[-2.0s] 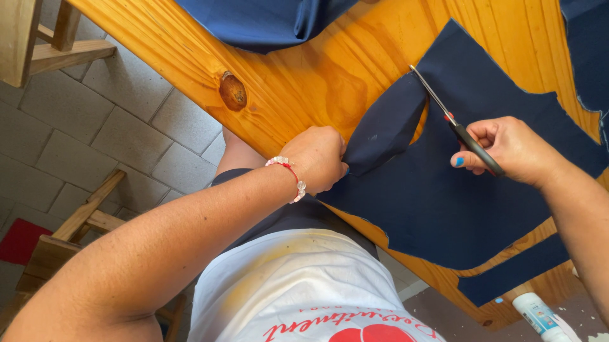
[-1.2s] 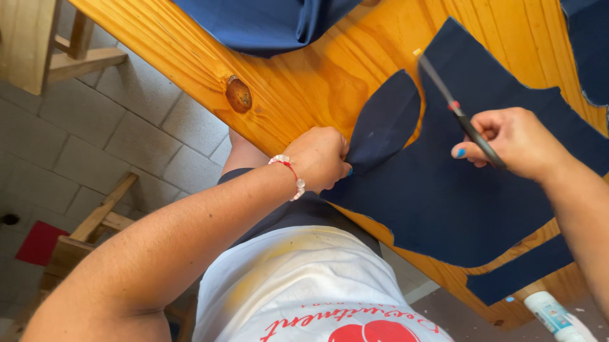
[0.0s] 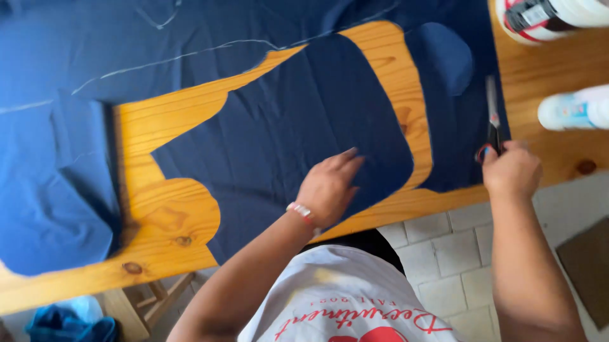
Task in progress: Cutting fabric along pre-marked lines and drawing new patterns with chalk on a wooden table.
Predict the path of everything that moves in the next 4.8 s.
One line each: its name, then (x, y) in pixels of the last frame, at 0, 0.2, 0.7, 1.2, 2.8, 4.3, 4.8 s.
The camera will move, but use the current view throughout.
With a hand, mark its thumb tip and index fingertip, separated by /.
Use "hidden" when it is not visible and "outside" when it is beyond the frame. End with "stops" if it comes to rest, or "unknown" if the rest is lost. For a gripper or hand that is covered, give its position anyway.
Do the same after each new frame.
navy fabric panel with shallow neckline: (55, 185) (55, 185) (55, 185) (46, 192) (276, 174) (260, 169) (262, 175)
left hand: (350, 189)/(359, 157) (225, 215)/(217, 199) (132, 196)/(86, 196) (103, 192)/(104, 188) (181, 102)/(169, 101) (176, 138)/(187, 131) (181, 141)/(186, 130)
right hand: (489, 148)/(501, 148) (482, 139)/(493, 130) (273, 138)/(262, 126) (90, 109)/(91, 87) (325, 286)/(302, 267) (233, 254)/(219, 250) (232, 257)/(220, 251)

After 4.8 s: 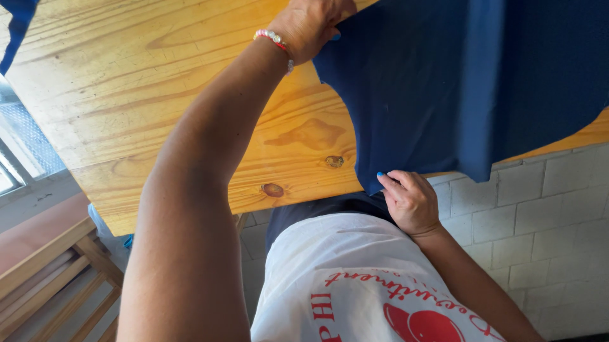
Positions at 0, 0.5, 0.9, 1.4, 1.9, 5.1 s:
navy fabric panel with shallow neckline: (462, 81) (449, 100) (456, 86) (557, 41) hidden hidden
left hand: (333, 31)/(352, 12) (288, 55)/(312, 50) (313, 36)/(313, 45) outside unknown
right hand: (389, 183)/(379, 176) (374, 187)/(379, 184) (373, 185)/(371, 179) outside unknown

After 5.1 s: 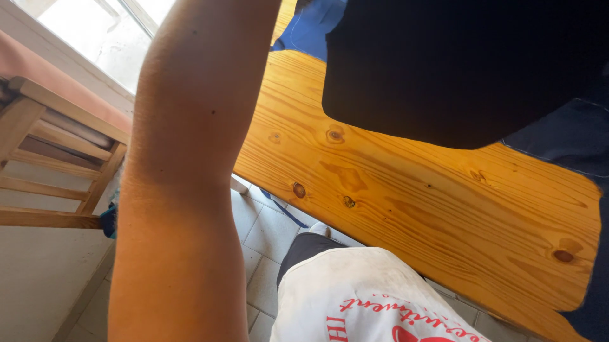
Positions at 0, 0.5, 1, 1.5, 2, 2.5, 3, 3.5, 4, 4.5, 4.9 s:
navy fabric panel with shallow neckline: hidden hidden (307, 96) (348, 149) (345, 126) (328, 139) (316, 161) (308, 113) (340, 131) (332, 150) (316, 111)
navy fabric panel with deep neckline: hidden hidden hidden (398, 105) (392, 94) hidden hidden hidden hidden hidden (329, 141)

